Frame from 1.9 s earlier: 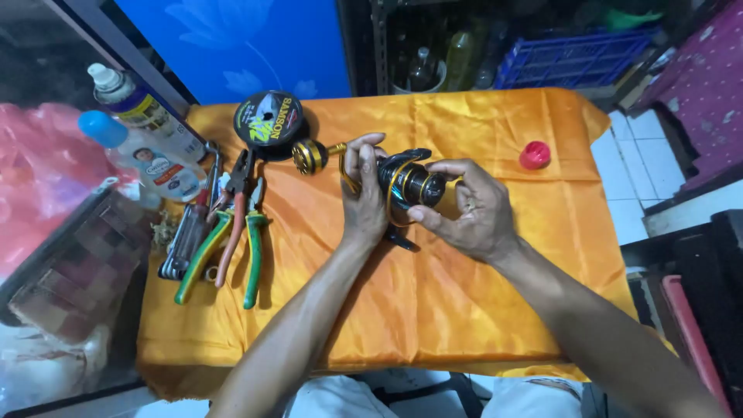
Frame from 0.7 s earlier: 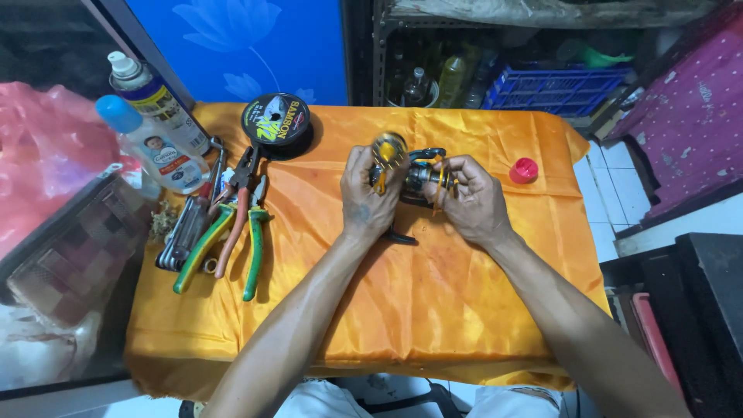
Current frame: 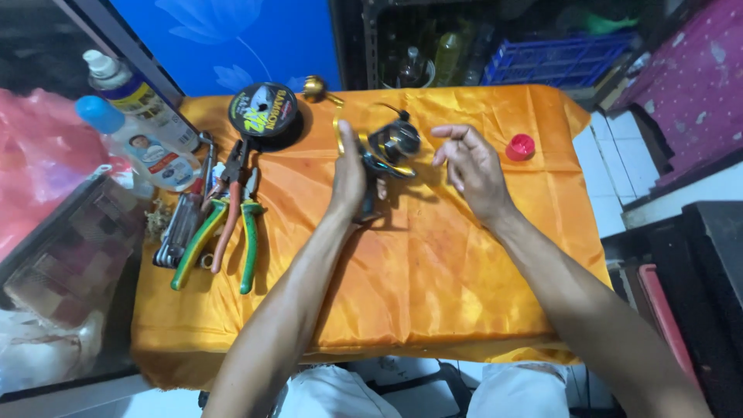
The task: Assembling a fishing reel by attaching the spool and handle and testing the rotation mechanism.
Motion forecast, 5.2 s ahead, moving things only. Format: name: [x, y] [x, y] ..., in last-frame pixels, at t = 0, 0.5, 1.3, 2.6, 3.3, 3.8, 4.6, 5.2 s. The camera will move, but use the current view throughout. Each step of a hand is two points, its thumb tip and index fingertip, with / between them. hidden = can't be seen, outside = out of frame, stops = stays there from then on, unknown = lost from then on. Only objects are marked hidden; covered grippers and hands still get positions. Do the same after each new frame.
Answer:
black and gold fishing reel: [384, 151] [375, 153] [399, 162] [385, 156] [404, 164] [403, 163] [402, 166] [393, 160]
left hand: [342, 130]/[382, 169] [335, 130]/[386, 169] [385, 146]/[371, 137] [360, 126]/[379, 135] [383, 136]/[385, 140] [379, 135]/[379, 139] [385, 141]/[386, 137] [397, 145]/[378, 136]
right hand: [449, 145]/[436, 130] [425, 173]/[412, 156] [418, 165]/[417, 162] [450, 154]/[432, 143] [424, 177]/[430, 149] [424, 177]/[431, 164] [425, 179]/[429, 159] [437, 162]/[441, 157]

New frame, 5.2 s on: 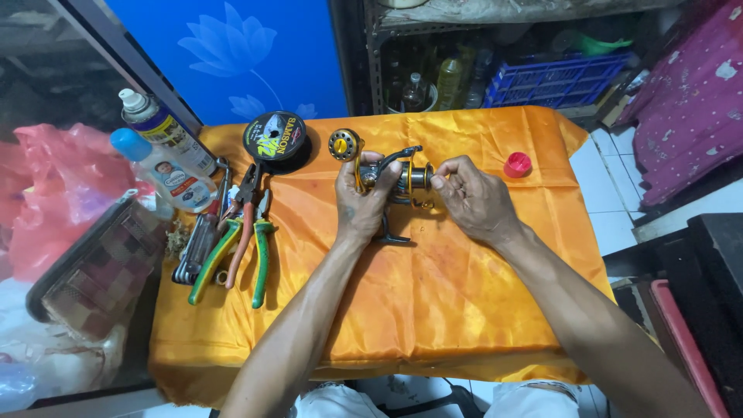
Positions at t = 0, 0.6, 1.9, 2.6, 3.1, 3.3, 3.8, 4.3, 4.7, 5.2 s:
black and gold fishing reel: [396, 179] [398, 178] [395, 181] [400, 183] [404, 184] [400, 184] [404, 186] [401, 188] [375, 175] [377, 168]
left hand: [399, 165]/[381, 157] [392, 158]/[381, 158] [396, 168]/[378, 162] [407, 174]/[379, 157] [396, 167]/[380, 153] [394, 165]/[379, 158] [395, 171]/[384, 159] [383, 166]/[383, 154] [344, 145]/[382, 158] [342, 147]/[374, 165]
right hand: [437, 180]/[441, 175] [437, 187]/[436, 174] [434, 175]/[435, 182] [434, 175]/[434, 170] [417, 199]/[426, 179] [417, 200]/[421, 171] [418, 202]/[427, 186] [416, 207]/[426, 181] [437, 173]/[439, 155] [460, 157]/[451, 144]

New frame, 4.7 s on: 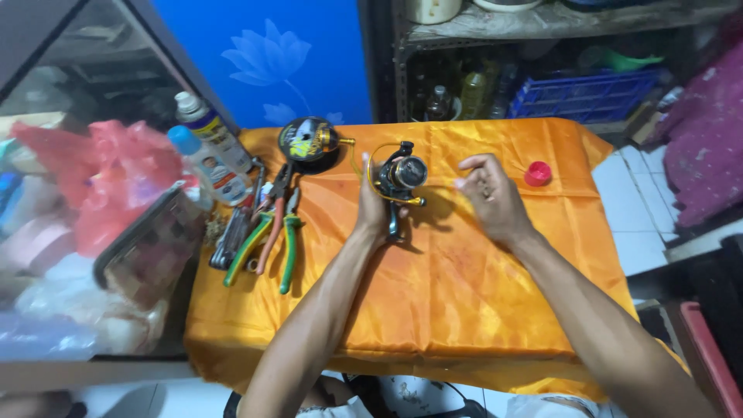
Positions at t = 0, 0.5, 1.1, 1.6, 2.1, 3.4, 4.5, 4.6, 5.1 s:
black and gold fishing reel: [398, 180] [400, 173] [394, 180] [381, 182] [375, 179] [412, 189] [412, 187] [402, 180] [395, 168]
left hand: [371, 150]/[405, 164] [369, 153]/[398, 171] [366, 153]/[404, 173] [402, 188]/[421, 190] [387, 196]/[382, 178] [387, 166]/[391, 158] [377, 161]/[394, 166] [364, 158]/[395, 166] [351, 152]/[387, 163]
right hand: [458, 179]/[461, 162] [481, 165]/[473, 152] [199, 256]/[210, 245] [189, 257]/[207, 250] [230, 298]/[212, 288] [426, 200]/[435, 187] [439, 195]/[445, 183] [457, 179]/[464, 166] [512, 187]/[528, 167]

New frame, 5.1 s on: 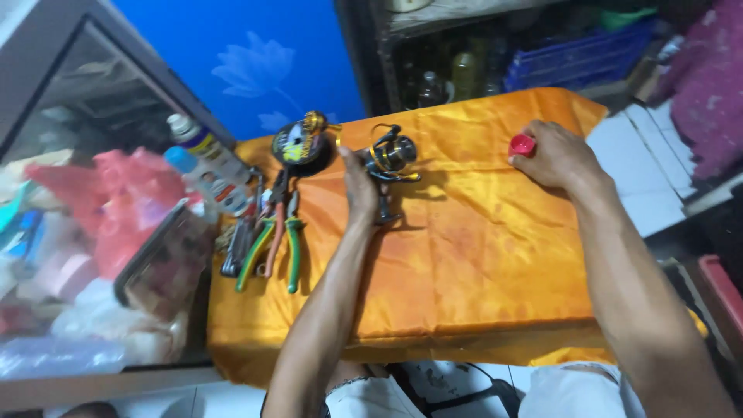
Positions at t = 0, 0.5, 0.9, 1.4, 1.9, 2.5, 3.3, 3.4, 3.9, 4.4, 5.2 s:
black and gold fishing reel: [388, 159] [382, 159] [381, 170] [390, 174] [391, 176] [374, 173] [406, 175] [406, 176] [422, 184] [425, 191] [441, 173]
red bottle cap: [522, 146] [478, 151] [468, 159] [466, 159] [497, 144] [540, 127] stops
black spool of fishing line: [301, 146] [301, 146] [301, 146] [301, 146] [301, 146] [301, 146] [301, 146] [301, 146] [301, 146] [307, 146] [305, 120]
left hand: [342, 149]/[380, 155] [333, 153]/[376, 152] [331, 156]/[381, 149] [343, 146]/[387, 147] [348, 156]/[393, 161] [337, 157]/[378, 154] [362, 158]/[382, 152] [367, 161]/[383, 153] [406, 163]/[405, 154] [347, 141]/[317, 118] [312, 121]/[283, 97]
right hand: [509, 163]/[523, 141] [472, 172]/[473, 135] [461, 173]/[457, 143] [463, 178]/[460, 144] [490, 158]/[496, 135] [529, 141]/[543, 111] [431, 192]/[427, 155] [432, 193]/[428, 154] [435, 198]/[441, 174] [443, 198]/[444, 175] [443, 192]/[453, 172]

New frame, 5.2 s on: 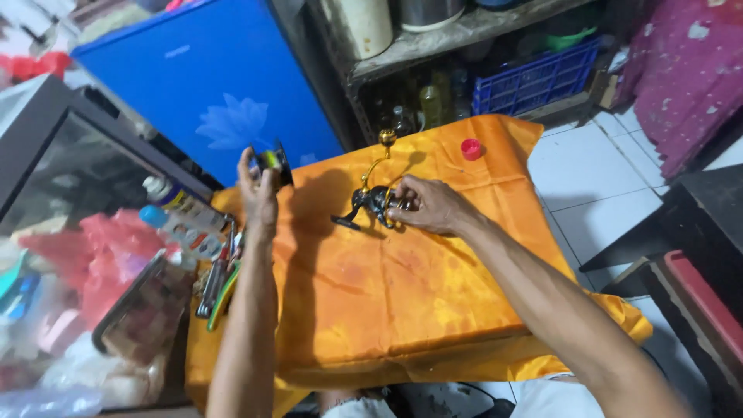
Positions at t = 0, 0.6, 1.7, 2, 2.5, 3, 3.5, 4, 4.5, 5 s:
black spool of fishing line: [272, 166] [321, 191] [343, 205] [336, 204] [341, 207] [356, 214] [351, 212] [361, 212] [371, 212] [368, 213]
left hand: [272, 168]/[245, 151] [337, 209]/[290, 158] [374, 220]/[300, 188] [370, 214]/[294, 187] [380, 217]/[300, 195] [379, 230]/[332, 194] [371, 216]/[323, 211] [372, 219]/[329, 209] [371, 218]/[343, 206] [375, 221]/[339, 207]
right hand: [389, 218]/[399, 199] [408, 193]/[411, 186] [367, 218]/[359, 209] [365, 217]/[364, 211] [365, 217]/[355, 210] [378, 205]/[367, 205] [464, 159]/[474, 152] [463, 159]/[476, 141] [383, 244]/[371, 208] [387, 233]/[379, 199]

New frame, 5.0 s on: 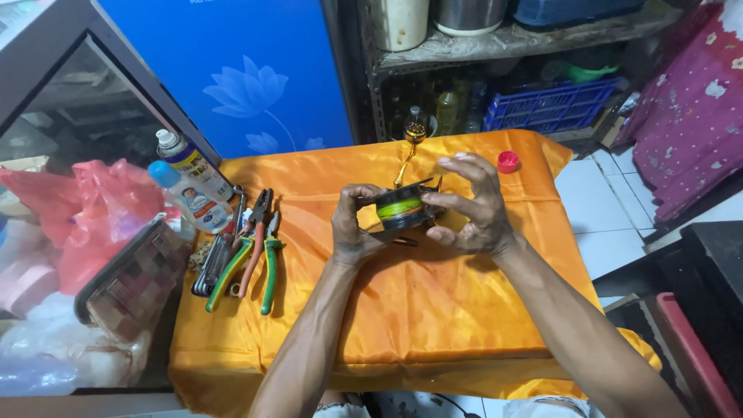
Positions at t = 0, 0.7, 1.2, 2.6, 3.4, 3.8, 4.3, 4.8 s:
black spool of fishing line: [403, 209] [405, 213] [397, 207] [404, 209] [404, 211] [393, 210] [383, 216] [382, 218]
right hand: [428, 234]/[424, 197] [412, 244]/[406, 210] [494, 177]/[505, 166] [426, 240]/[419, 200] [430, 237]/[430, 197] [476, 180]/[475, 161] [493, 176]/[499, 176] [471, 178]/[479, 152]

